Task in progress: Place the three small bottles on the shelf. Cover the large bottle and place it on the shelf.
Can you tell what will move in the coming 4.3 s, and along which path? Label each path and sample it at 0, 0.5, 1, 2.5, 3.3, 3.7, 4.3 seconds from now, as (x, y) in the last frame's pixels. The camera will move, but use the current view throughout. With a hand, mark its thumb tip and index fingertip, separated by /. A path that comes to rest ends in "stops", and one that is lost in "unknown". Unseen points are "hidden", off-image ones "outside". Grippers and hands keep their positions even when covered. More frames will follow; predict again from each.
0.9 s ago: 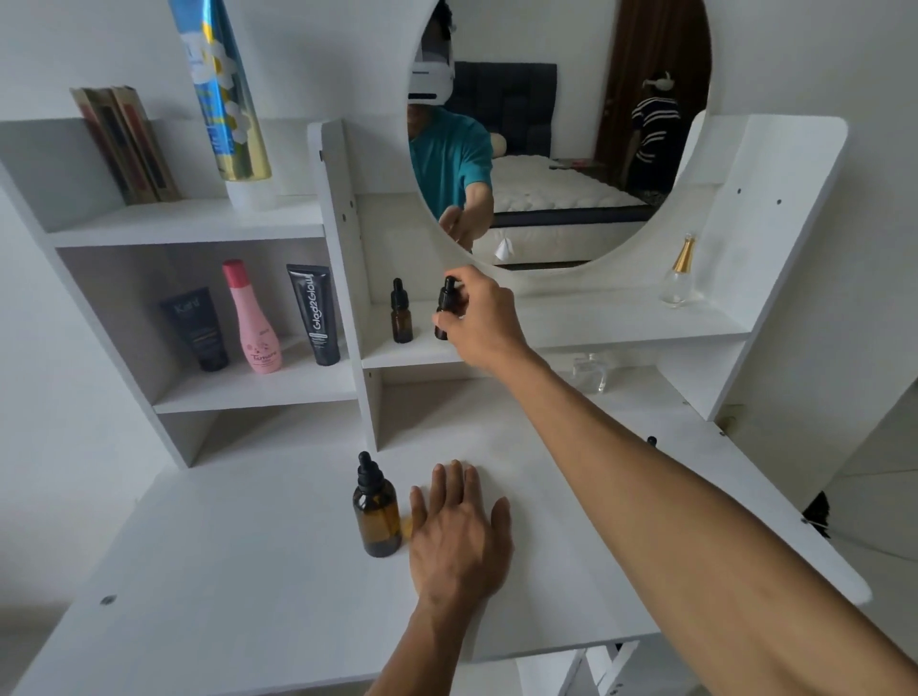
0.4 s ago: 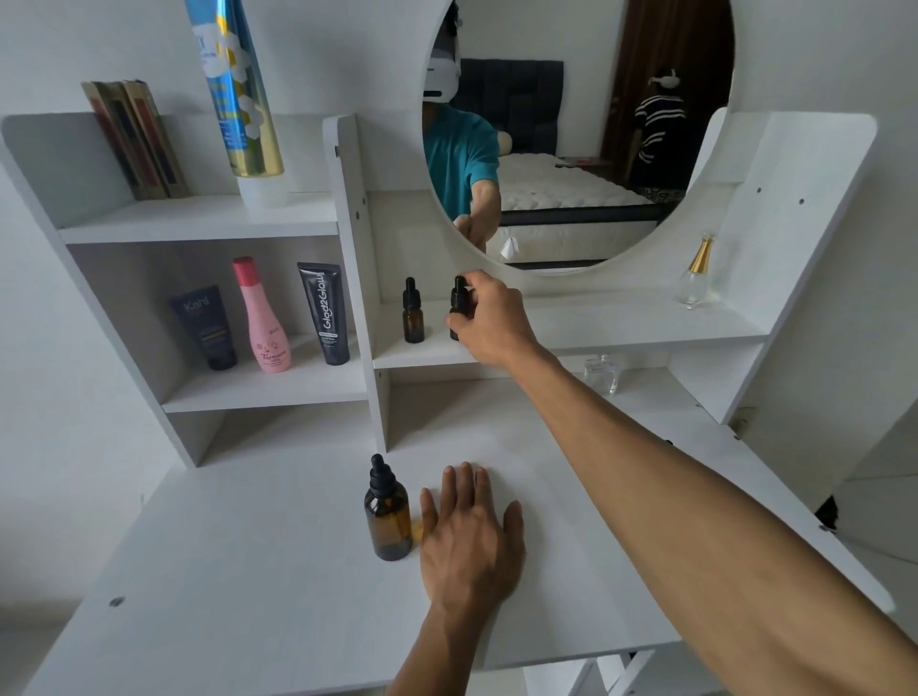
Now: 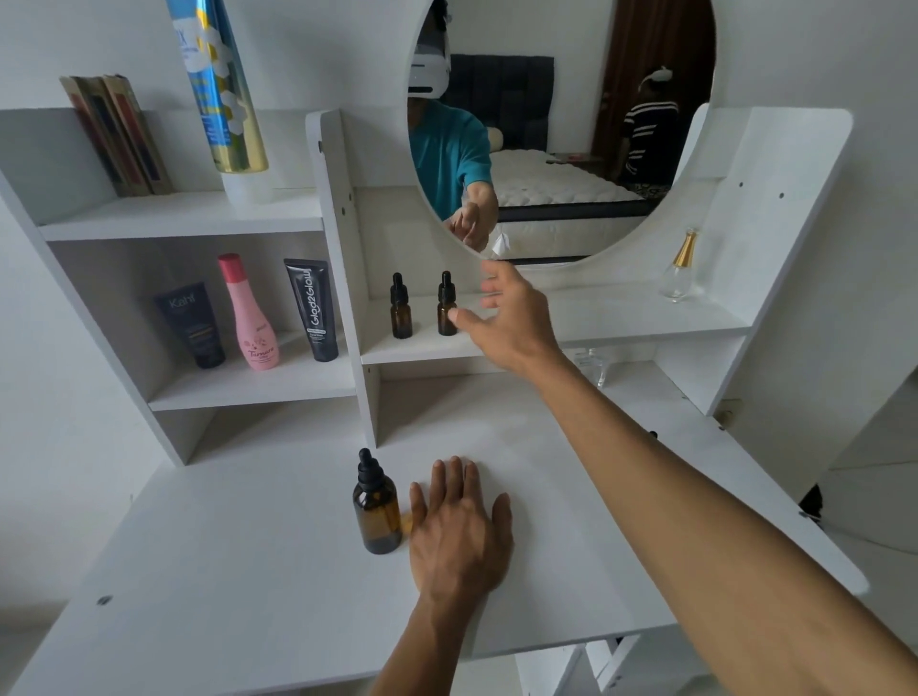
small amber dropper bottle: (653, 436) (647, 446) (641, 455) (494, 300) stops
left hand: (500, 492)/(464, 454) (504, 495)/(469, 457) (504, 493)/(469, 456) (502, 493)/(467, 455) (495, 525)/(485, 501) (390, 531)/(334, 513) (406, 517)/(385, 487)
right hand: (453, 314)/(485, 265) (619, 425)/(645, 380) (631, 467)/(640, 432) (483, 321)/(496, 286) (435, 442)/(441, 405) (373, 472)/(372, 423) (358, 491)/(357, 457)

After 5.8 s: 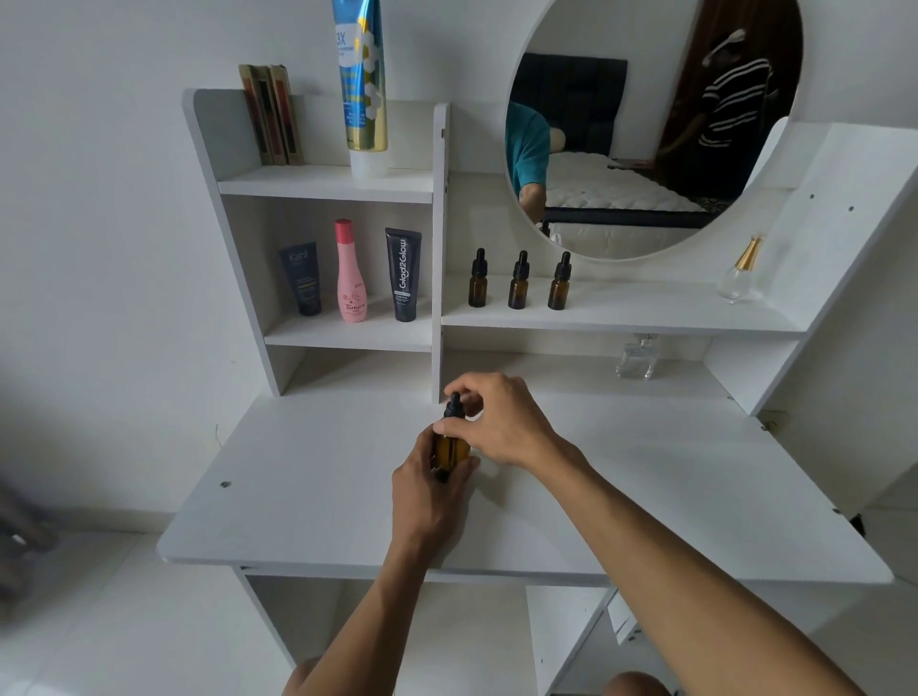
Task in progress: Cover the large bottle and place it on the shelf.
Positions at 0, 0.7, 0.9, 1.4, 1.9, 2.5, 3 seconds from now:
right hand: (439, 424)/(445, 388) (446, 423)/(450, 398) (448, 424)/(449, 397) (445, 426)/(448, 397) (443, 427)/(450, 395) (443, 425)/(452, 397) (548, 444)/(555, 422)

